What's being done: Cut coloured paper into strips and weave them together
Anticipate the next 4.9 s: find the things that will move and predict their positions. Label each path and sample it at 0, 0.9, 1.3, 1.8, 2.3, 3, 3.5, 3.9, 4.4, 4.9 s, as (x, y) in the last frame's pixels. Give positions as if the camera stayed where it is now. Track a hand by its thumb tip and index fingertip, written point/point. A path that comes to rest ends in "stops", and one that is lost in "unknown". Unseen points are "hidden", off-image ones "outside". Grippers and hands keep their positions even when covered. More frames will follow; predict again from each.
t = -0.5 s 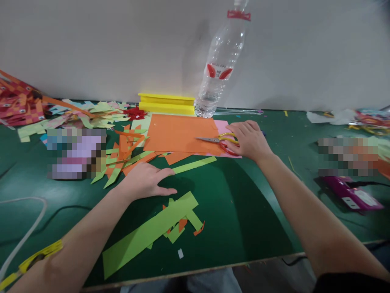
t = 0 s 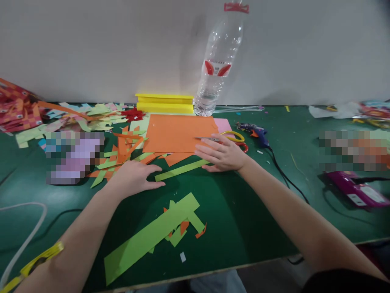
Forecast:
narrow green paper strip: (183, 170) (186, 160) (188, 165) (190, 168) (192, 176) (194, 181) (191, 189) stops
narrow green paper strip: (183, 168) (186, 159) (186, 161) (184, 163) (173, 159) (181, 172) (182, 186) stops
left hand: (164, 183)/(159, 170) (154, 167)/(151, 173) (154, 168)/(150, 174) (152, 170)/(151, 175) (154, 173)/(153, 177) (167, 184)/(164, 171) (167, 180)/(155, 184) (147, 162)/(142, 165) (142, 160)/(140, 162) (139, 158)/(137, 163)
right hand: (203, 166)/(193, 154) (202, 159)/(195, 151) (203, 160)/(196, 151) (202, 165)/(196, 153) (191, 173)/(188, 164) (195, 168)/(188, 162) (191, 189)/(186, 173) (190, 178)/(188, 170) (191, 175)/(187, 168) (191, 174)/(186, 167)

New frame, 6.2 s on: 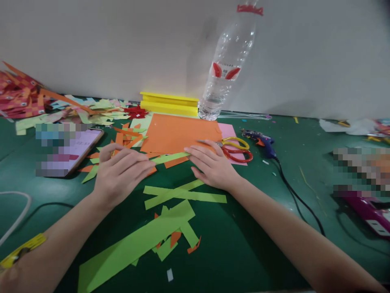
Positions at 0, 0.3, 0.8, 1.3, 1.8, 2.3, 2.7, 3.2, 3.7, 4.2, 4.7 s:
narrow green paper strip: (166, 158) (167, 152) (171, 141) (170, 152) (170, 158) (170, 161) (170, 157) (169, 157) (171, 160) (178, 159) (178, 159)
left hand: (149, 165)/(151, 168) (142, 154)/(144, 158) (140, 148)/(142, 149) (136, 151)/(141, 148) (139, 154)/(143, 149) (142, 159)/(142, 152) (143, 159)/(141, 152) (137, 151)/(141, 149) (142, 151)/(145, 150) (162, 178)/(166, 170) (168, 206)/(176, 183)
right hand: (194, 168)/(184, 159) (199, 160)/(188, 152) (203, 153)/(195, 141) (202, 156)/(194, 143) (204, 159)/(195, 158) (200, 158)/(196, 150) (199, 158)/(196, 152) (202, 153)/(197, 152) (203, 152)/(197, 152) (202, 153)/(196, 151) (201, 187)/(199, 184)

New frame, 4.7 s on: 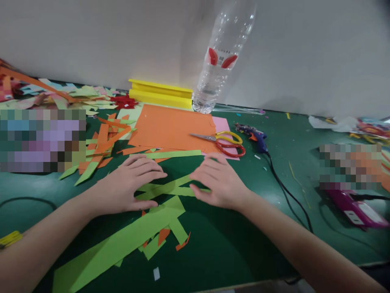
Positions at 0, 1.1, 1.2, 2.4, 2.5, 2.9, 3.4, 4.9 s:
narrow green paper strip: (179, 191) (176, 186) (176, 185) (175, 183) (175, 179) (176, 175) (176, 171) (175, 168)
narrow green paper strip: (170, 186) (173, 179) (172, 177) (173, 174) (168, 175) stops
left hand: (158, 202)/(166, 179) (155, 191)/(163, 178) (154, 188)/(162, 178) (153, 188)/(163, 171) (151, 180)/(158, 174) (148, 171)/(154, 168) (151, 173)/(155, 168) (142, 164)/(140, 174)
right hand: (192, 183)/(190, 180) (202, 187)/(195, 186) (204, 186)/(195, 186) (207, 184)/(199, 183) (207, 182)/(200, 181) (210, 175)/(201, 175) (211, 172)/(203, 172) (208, 173)/(205, 177)

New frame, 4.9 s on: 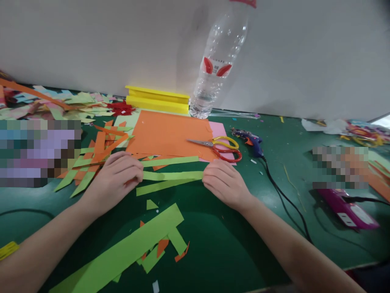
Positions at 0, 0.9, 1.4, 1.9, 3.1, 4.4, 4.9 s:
narrow green paper strip: (172, 176) (164, 171) (162, 173) (166, 174) stops
left hand: (139, 172)/(137, 183) (130, 170)/(146, 163) (139, 169)/(143, 163) (137, 170)/(142, 166) (152, 195)/(155, 186) (151, 189)/(156, 177) (149, 185)/(156, 178)
right hand: (205, 179)/(202, 184) (193, 176)/(185, 175) (195, 173)/(187, 173) (198, 172)/(187, 171) (199, 170)/(191, 168) (194, 173)/(190, 171) (191, 177)/(188, 172)

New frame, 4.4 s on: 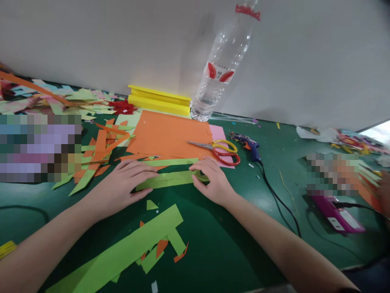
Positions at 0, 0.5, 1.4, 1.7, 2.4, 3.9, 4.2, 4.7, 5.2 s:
narrow green paper strip: (171, 174) (171, 174) (171, 174) (171, 174) (171, 174) (165, 174) (162, 174) (165, 196) (157, 204)
narrow green paper strip: (171, 181) (173, 184) (170, 179) (172, 175) (170, 171) (116, 242) stops
narrow green paper strip: (169, 162) (169, 162) (169, 162) (169, 162) (169, 162) (169, 162) (165, 162) (169, 162) (163, 185)
left hand: (152, 189)/(157, 178) (150, 185)/(156, 178) (145, 179)/(154, 175) (142, 174)/(150, 167) (139, 168)/(146, 163) (152, 187)/(157, 187) (146, 177)/(154, 166) (149, 179)/(156, 170) (153, 188)/(153, 191)
right hand: (195, 175)/(191, 173) (192, 179)/(188, 174) (186, 186)/(182, 180) (191, 176)/(187, 174) (194, 172)/(191, 169) (180, 188)/(178, 172) (176, 201)/(169, 175) (178, 208)/(173, 191) (177, 205)/(171, 185)

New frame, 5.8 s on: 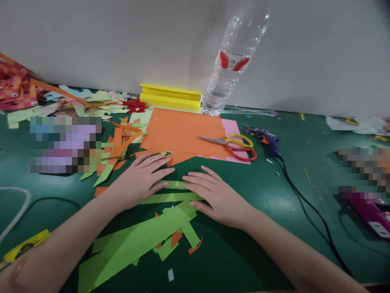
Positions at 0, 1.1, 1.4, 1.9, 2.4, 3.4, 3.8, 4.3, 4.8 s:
wide orange paper strip: (181, 158) (181, 158) (183, 157) (188, 157) (187, 162) (187, 161) (188, 162) (202, 146) (191, 164)
left hand: (169, 184)/(174, 171) (168, 182)/(172, 169) (168, 181)/(170, 166) (164, 178)/(174, 169) (168, 183)/(173, 169) (170, 189)/(179, 177) (170, 188)/(179, 178) (133, 159)/(151, 149) (149, 164)/(158, 156)
right hand: (190, 205)/(181, 188) (189, 205)/(182, 188) (189, 205)/(182, 188) (195, 191)/(190, 177) (193, 191)/(190, 169) (191, 195)/(188, 171) (192, 193)/(189, 170) (200, 180)/(205, 151) (194, 191)/(189, 166)

